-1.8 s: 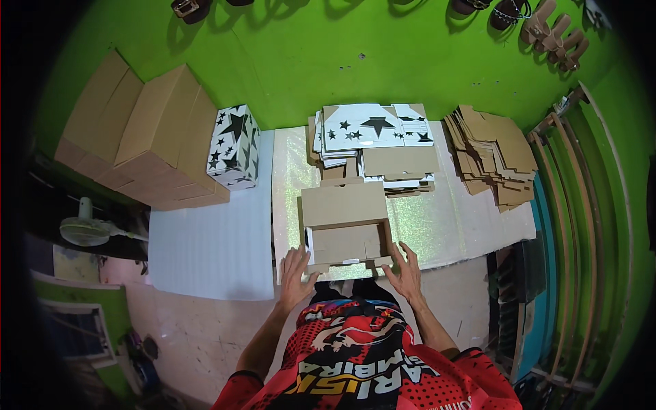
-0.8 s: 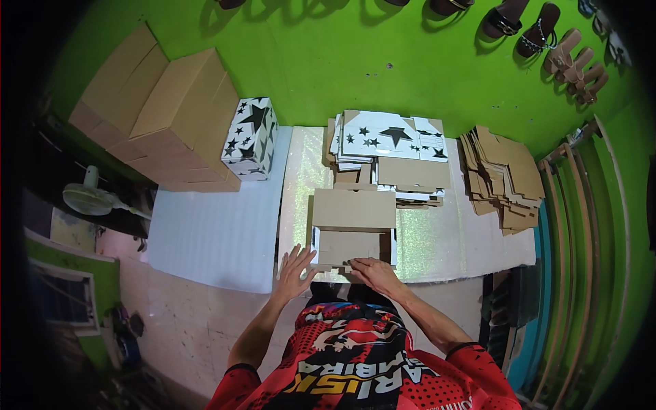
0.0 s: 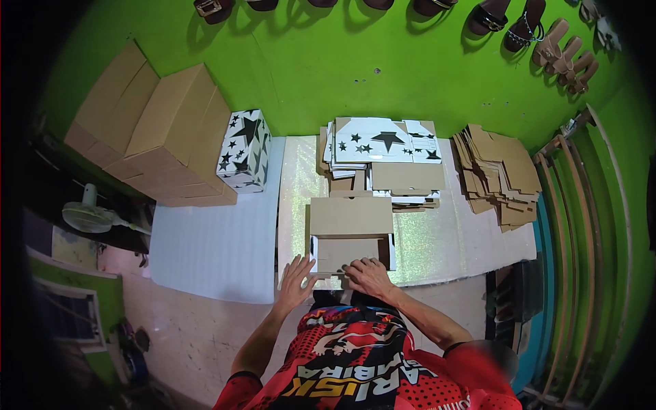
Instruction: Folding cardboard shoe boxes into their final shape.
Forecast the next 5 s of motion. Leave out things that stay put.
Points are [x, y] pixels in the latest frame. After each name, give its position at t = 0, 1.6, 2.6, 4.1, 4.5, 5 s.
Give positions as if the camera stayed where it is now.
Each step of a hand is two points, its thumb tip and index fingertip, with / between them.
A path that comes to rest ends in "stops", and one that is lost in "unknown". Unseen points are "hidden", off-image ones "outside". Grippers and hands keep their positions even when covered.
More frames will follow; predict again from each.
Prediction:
left hand: [316, 279]/[314, 260] [316, 272]/[303, 245] [306, 244]/[307, 226] [338, 276]/[340, 256] stops
right hand: [349, 278]/[347, 267] [387, 275]/[391, 254] [393, 244]/[391, 228] [370, 274]/[365, 257] [366, 280]/[364, 253] [352, 267]/[355, 258]

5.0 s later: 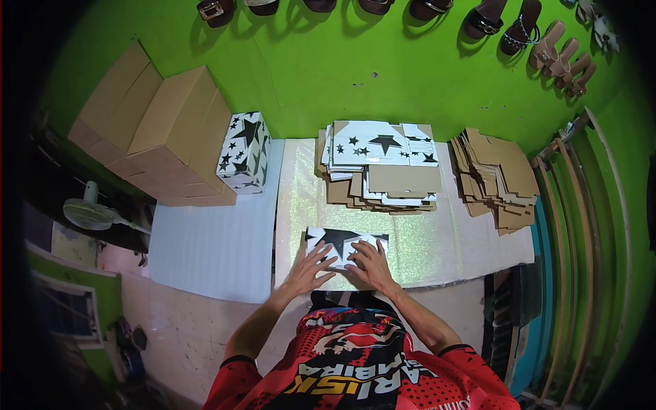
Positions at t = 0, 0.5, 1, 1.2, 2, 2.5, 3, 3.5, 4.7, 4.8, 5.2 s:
white shoe box with black stars: [347, 248] [347, 249] [347, 251] [347, 250] [346, 247] [329, 241] [323, 246] [307, 206] [232, 132] stops
left hand: [333, 276]/[338, 258] [336, 274]/[337, 268] [337, 275]/[337, 268] [339, 276]/[340, 261] [337, 270]/[339, 258] [313, 255]/[317, 241] [334, 295]/[336, 274] [311, 262]/[314, 241] [238, 195]/[228, 163] stops
right hand: [348, 268]/[350, 259] [352, 276]/[347, 269] [352, 277]/[348, 271] [351, 276]/[351, 270] [347, 271]/[352, 263] [356, 280]/[358, 253] [354, 286]/[339, 273] [339, 252]/[322, 240] [247, 168]/[241, 154] [246, 168]/[241, 154] [243, 172]/[238, 152]

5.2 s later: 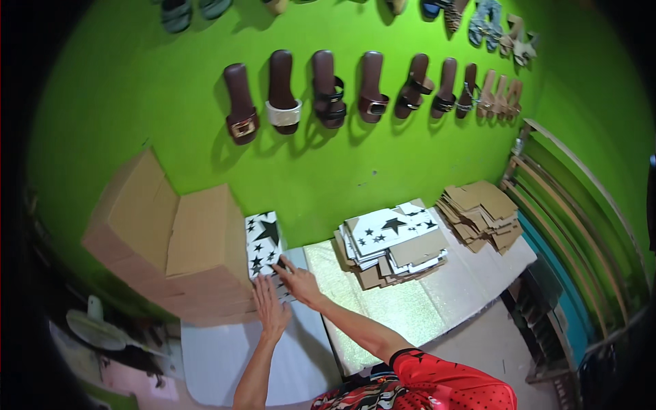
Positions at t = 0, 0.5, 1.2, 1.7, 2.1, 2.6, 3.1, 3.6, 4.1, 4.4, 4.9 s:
white shoe box with black stars: [395, 232] [395, 232] [392, 230] [387, 240] [396, 277] [384, 317] [393, 328] [388, 323] [386, 325] stops
left hand: [284, 304]/[267, 277] [327, 304]/[315, 276] [382, 273]/[366, 254] [376, 275]/[358, 262] [318, 293]/[316, 294] [338, 324]/[337, 328] [355, 337]/[346, 332] [341, 342]/[328, 337] [352, 340]/[343, 330] [354, 342]/[346, 327] [353, 329]/[345, 323]
right hand: [284, 281]/[275, 264] [348, 269]/[350, 253] [390, 234]/[398, 218] [387, 237]/[393, 223] [401, 264]/[401, 258] [422, 317]/[422, 311] [429, 321]/[434, 318] [432, 301]/[433, 295] [417, 310]/[417, 298] [424, 317]/[420, 301] [408, 297]/[410, 288]

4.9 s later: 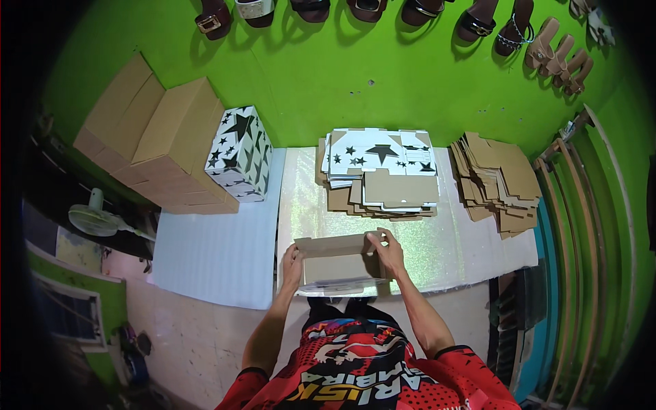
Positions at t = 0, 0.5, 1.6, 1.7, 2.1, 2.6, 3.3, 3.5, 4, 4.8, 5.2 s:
left hand: [305, 250]/[301, 240] [306, 248]/[299, 242] [328, 300]/[328, 270] [328, 298]/[328, 267] [334, 279]/[319, 245] [316, 269]/[294, 247] [290, 293]/[281, 278] [291, 291]/[287, 279] [285, 288]/[269, 274] [342, 265]/[344, 247] [322, 261]/[319, 243]
right hand: [369, 237]/[382, 228] [369, 240]/[380, 231] [363, 298]/[361, 284] [361, 292]/[361, 279] [348, 277]/[357, 242] [370, 259]/[386, 234] [389, 274]/[397, 254] [368, 248]/[371, 223] [355, 268]/[356, 258] [408, 277]/[402, 287] [359, 269]/[363, 274]

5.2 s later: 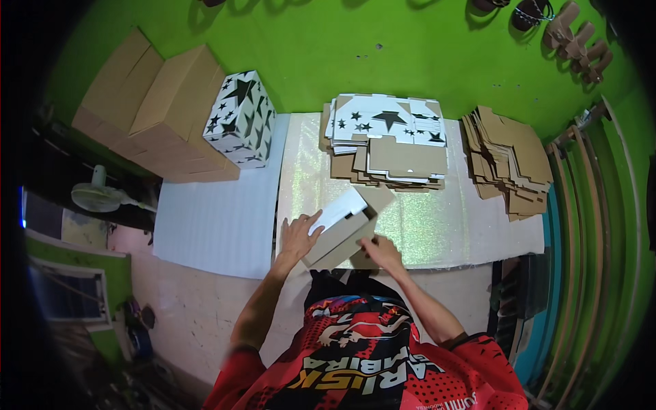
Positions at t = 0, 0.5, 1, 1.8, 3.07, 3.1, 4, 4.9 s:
left hand: [322, 230]/[320, 211] [347, 267]/[338, 240] [353, 256]/[351, 228] [356, 248]/[356, 225] [326, 252]/[316, 227] [327, 252]/[317, 226] [333, 239]/[302, 203] [326, 225]/[307, 201]
right hand: [359, 240]/[364, 246] [326, 201]/[318, 194] [382, 234]/[399, 218] [372, 232]/[371, 218] [341, 247]/[344, 220] [341, 248]/[344, 221] [355, 225]/[366, 193] [361, 217]/[370, 198]

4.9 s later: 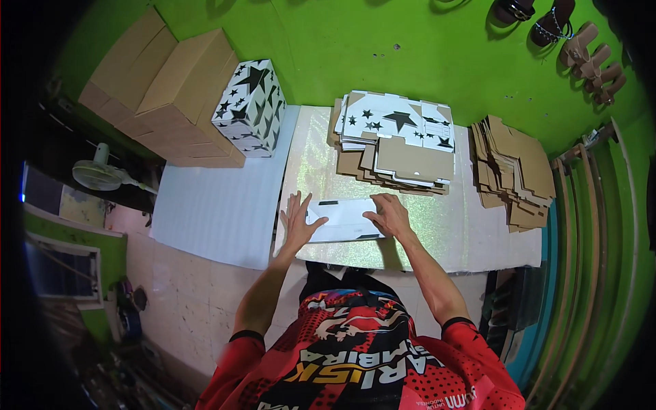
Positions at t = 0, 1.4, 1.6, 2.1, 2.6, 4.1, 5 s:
white shoe box with black stars: [343, 220] [331, 225] [322, 216] [328, 217] [328, 215] [338, 220] [337, 220]
left hand: [327, 220]/[310, 195] [284, 213]/[284, 220] [275, 238]/[266, 212] [279, 235]/[282, 229] [290, 245]/[288, 232] [298, 238]/[286, 216] [327, 245]/[325, 214]
right hand: [363, 215]/[373, 197] [378, 205]/[385, 212] [370, 220]/[377, 200] [384, 226]/[384, 216] [383, 232]/[372, 223] [387, 212]/[379, 211] [356, 240]/[353, 217]

